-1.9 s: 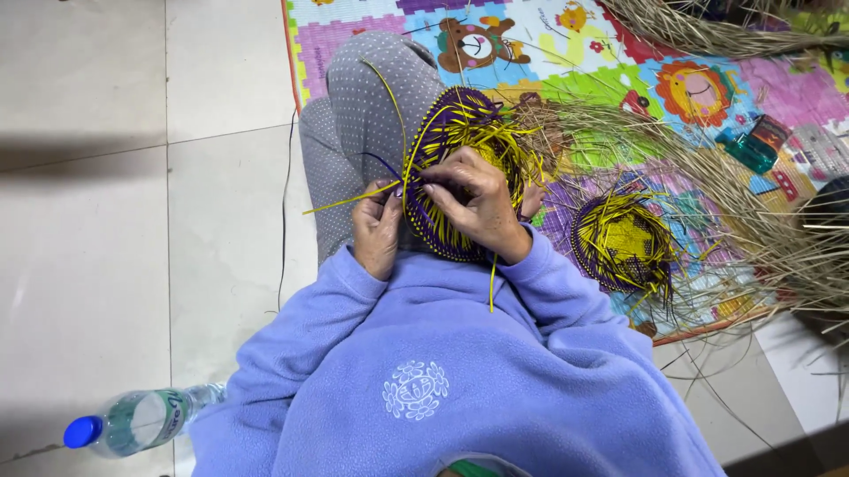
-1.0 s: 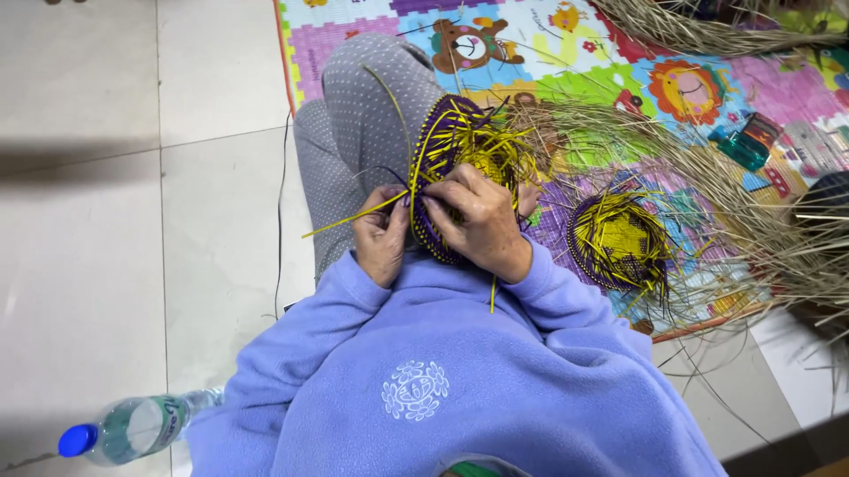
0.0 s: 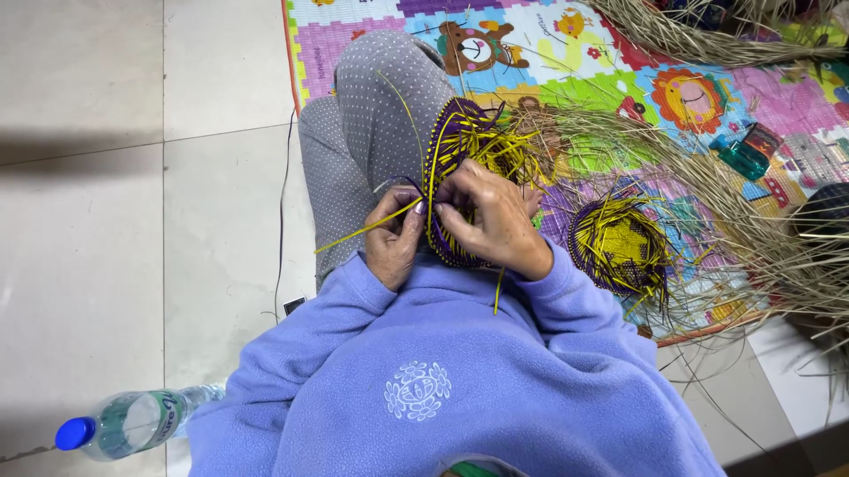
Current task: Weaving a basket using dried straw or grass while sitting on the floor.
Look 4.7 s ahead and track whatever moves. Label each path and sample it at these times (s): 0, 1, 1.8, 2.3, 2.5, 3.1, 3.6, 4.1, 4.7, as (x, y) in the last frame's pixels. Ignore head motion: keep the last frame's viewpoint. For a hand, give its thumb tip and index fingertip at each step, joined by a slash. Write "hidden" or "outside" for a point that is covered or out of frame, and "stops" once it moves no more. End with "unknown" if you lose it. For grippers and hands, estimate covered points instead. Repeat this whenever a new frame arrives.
purple and yellow woven basket: (475, 172) (468, 183) (470, 183) (466, 181) (471, 174) (484, 169) (480, 170) (481, 170) (502, 170)
left hand: (421, 205)/(424, 206) (413, 202)/(416, 200) (419, 201)/(421, 197) (411, 194)/(410, 193) (409, 197)/(410, 196) (412, 198)/(409, 199) (410, 191)/(408, 188) (413, 197)/(411, 188) (415, 189)/(417, 201)
right hand: (441, 207)/(442, 202) (490, 157)/(494, 148) (455, 179)/(461, 178) (474, 157)/(465, 155) (434, 199)/(426, 198) (412, 177)/(408, 176) (423, 186)/(414, 171) (425, 182)/(419, 184) (446, 212)/(444, 213)

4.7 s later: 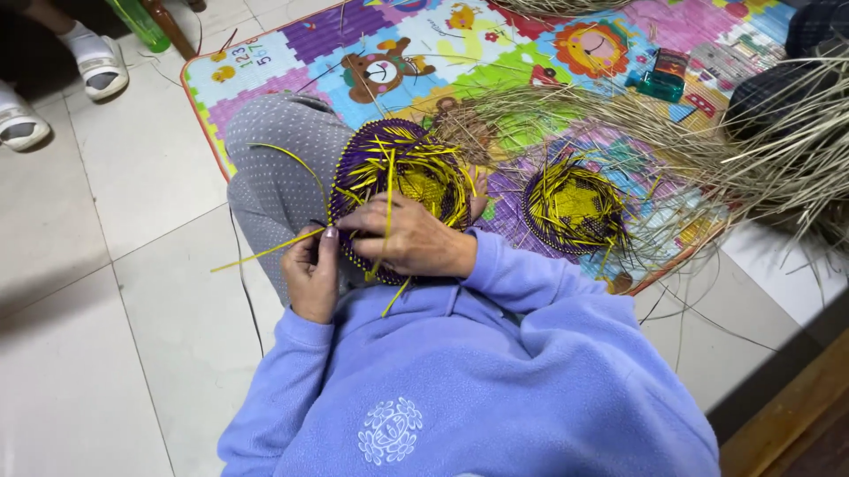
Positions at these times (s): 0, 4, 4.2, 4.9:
purple and yellow woven basket: (402, 189) (253, 69) (224, 70) (157, 297)
right hand: (357, 248)/(358, 249) (309, 49)/(260, 32) (284, 56)/(234, 35) (210, 302)/(171, 316)

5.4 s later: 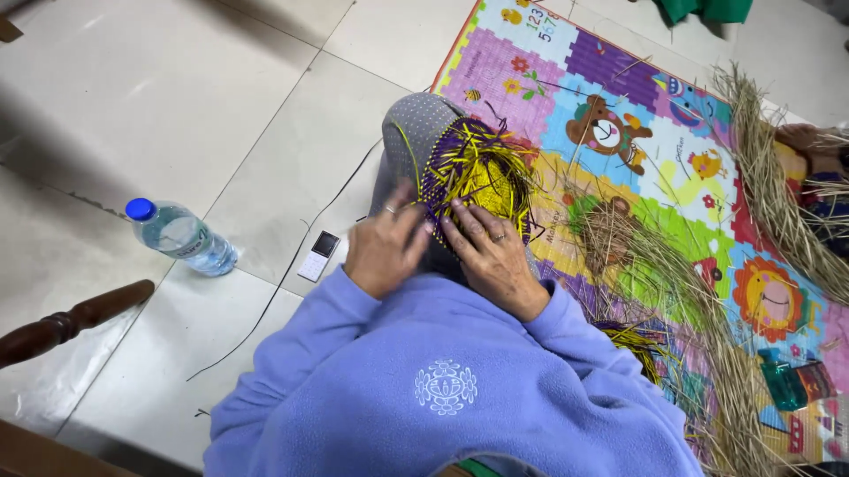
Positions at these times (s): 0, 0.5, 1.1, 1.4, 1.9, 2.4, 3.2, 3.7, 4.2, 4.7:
left hand: (427, 227)/(421, 212) (406, 246)/(401, 246) (419, 209)/(415, 208) (423, 215)/(412, 211) (418, 217)/(418, 207) (418, 215)/(418, 216) (425, 223)/(430, 219) (429, 230)/(428, 223) (426, 222)/(428, 216) (430, 221)/(432, 217)
right hand: (457, 242)/(439, 218) (435, 251)/(428, 222) (434, 263)/(428, 219) (432, 220)/(424, 220) (422, 212)/(418, 206) (396, 248)/(390, 249) (452, 202)/(444, 185) (438, 206)/(427, 207) (432, 208)/(432, 213) (441, 232)/(439, 225)

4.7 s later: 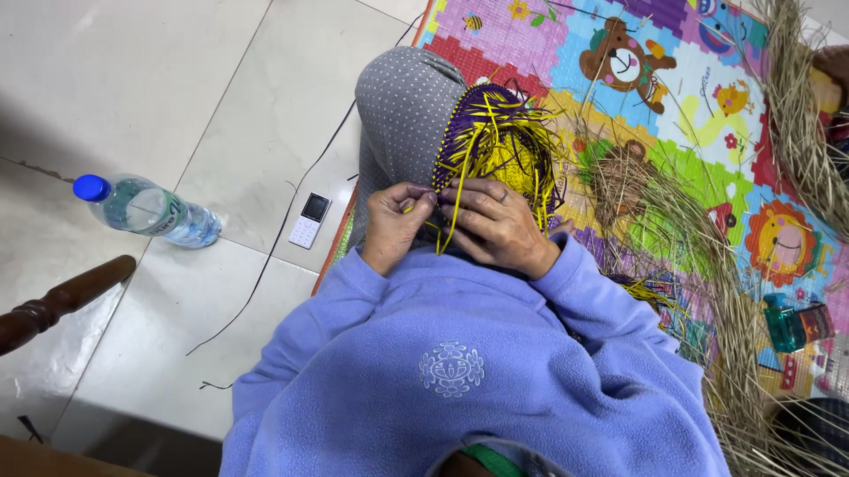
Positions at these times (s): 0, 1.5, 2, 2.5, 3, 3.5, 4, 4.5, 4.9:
purple and yellow woven basket: (496, 159) (513, 164) (501, 183) (512, 177) (518, 167) (512, 169) (516, 171) stops
left hand: (431, 198)/(433, 194) (453, 206)/(453, 202) (445, 209)/(445, 208) (479, 206)/(477, 202) (491, 208)/(489, 204) (497, 215)/(494, 212) (498, 215)/(496, 213) (509, 216)/(508, 212) (512, 220)/(510, 216)
right hand: (446, 222)/(442, 214) (483, 187)/(467, 171) (532, 148)/(522, 136) (557, 196)/(543, 188) (513, 246)/(498, 242) (523, 228)/(522, 221) (530, 218)/(539, 219) (523, 222)/(526, 231) (525, 223)/(529, 232)

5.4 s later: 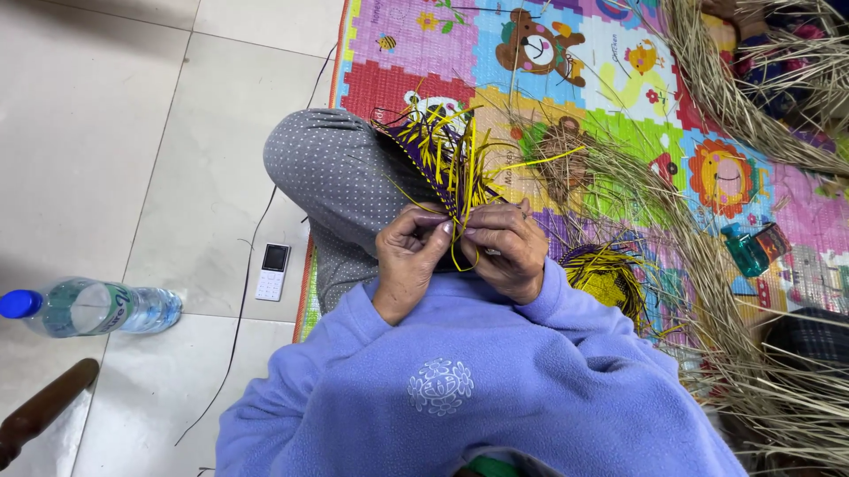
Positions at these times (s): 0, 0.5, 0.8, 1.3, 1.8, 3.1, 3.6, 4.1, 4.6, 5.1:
purple and yellow woven basket: (444, 172) (440, 171) (437, 169) (440, 170) (437, 172) (435, 164) (427, 170) (425, 188) (419, 174) (422, 172)
left hand: (452, 226)/(448, 222) (452, 226)/(448, 222) (451, 227)/(447, 223) (456, 234)/(453, 229) (450, 231)/(447, 226) (426, 219)/(423, 215) (424, 220)/(419, 218) (390, 226)/(388, 217) stops
right hand: (458, 228)/(467, 236) (456, 224)/(467, 235) (454, 223)/(465, 234) (459, 217)/(469, 234) (457, 220)/(465, 228) (444, 209)/(440, 203) (429, 201)/(435, 197) (443, 102)/(446, 100) (409, 230)/(399, 220) (420, 228)/(405, 222)

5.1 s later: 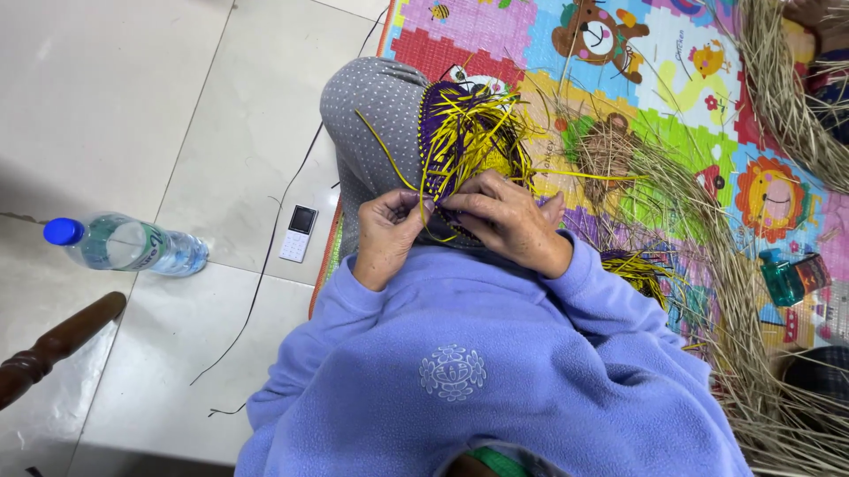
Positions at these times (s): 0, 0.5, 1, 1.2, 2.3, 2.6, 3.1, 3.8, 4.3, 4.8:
purple and yellow woven basket: (471, 156) (477, 161) (478, 163) (479, 166) (484, 174) (486, 174) (488, 178) stops
left hand: (432, 205)/(429, 204) (440, 220)/(440, 214) (448, 223)/(449, 217) (453, 223)/(453, 217) (475, 234)/(473, 228) (476, 236)/(474, 230) (476, 238)/(477, 235) (478, 240)/(477, 239) stops
right hand: (461, 215)/(448, 207) (456, 205)/(457, 201) (465, 217)/(471, 211) (472, 211)/(467, 210) (481, 234)/(480, 239) (483, 232)/(487, 236) (492, 231)/(494, 232) (490, 237)/(497, 233) (495, 235)/(502, 239) (496, 233)/(503, 237)

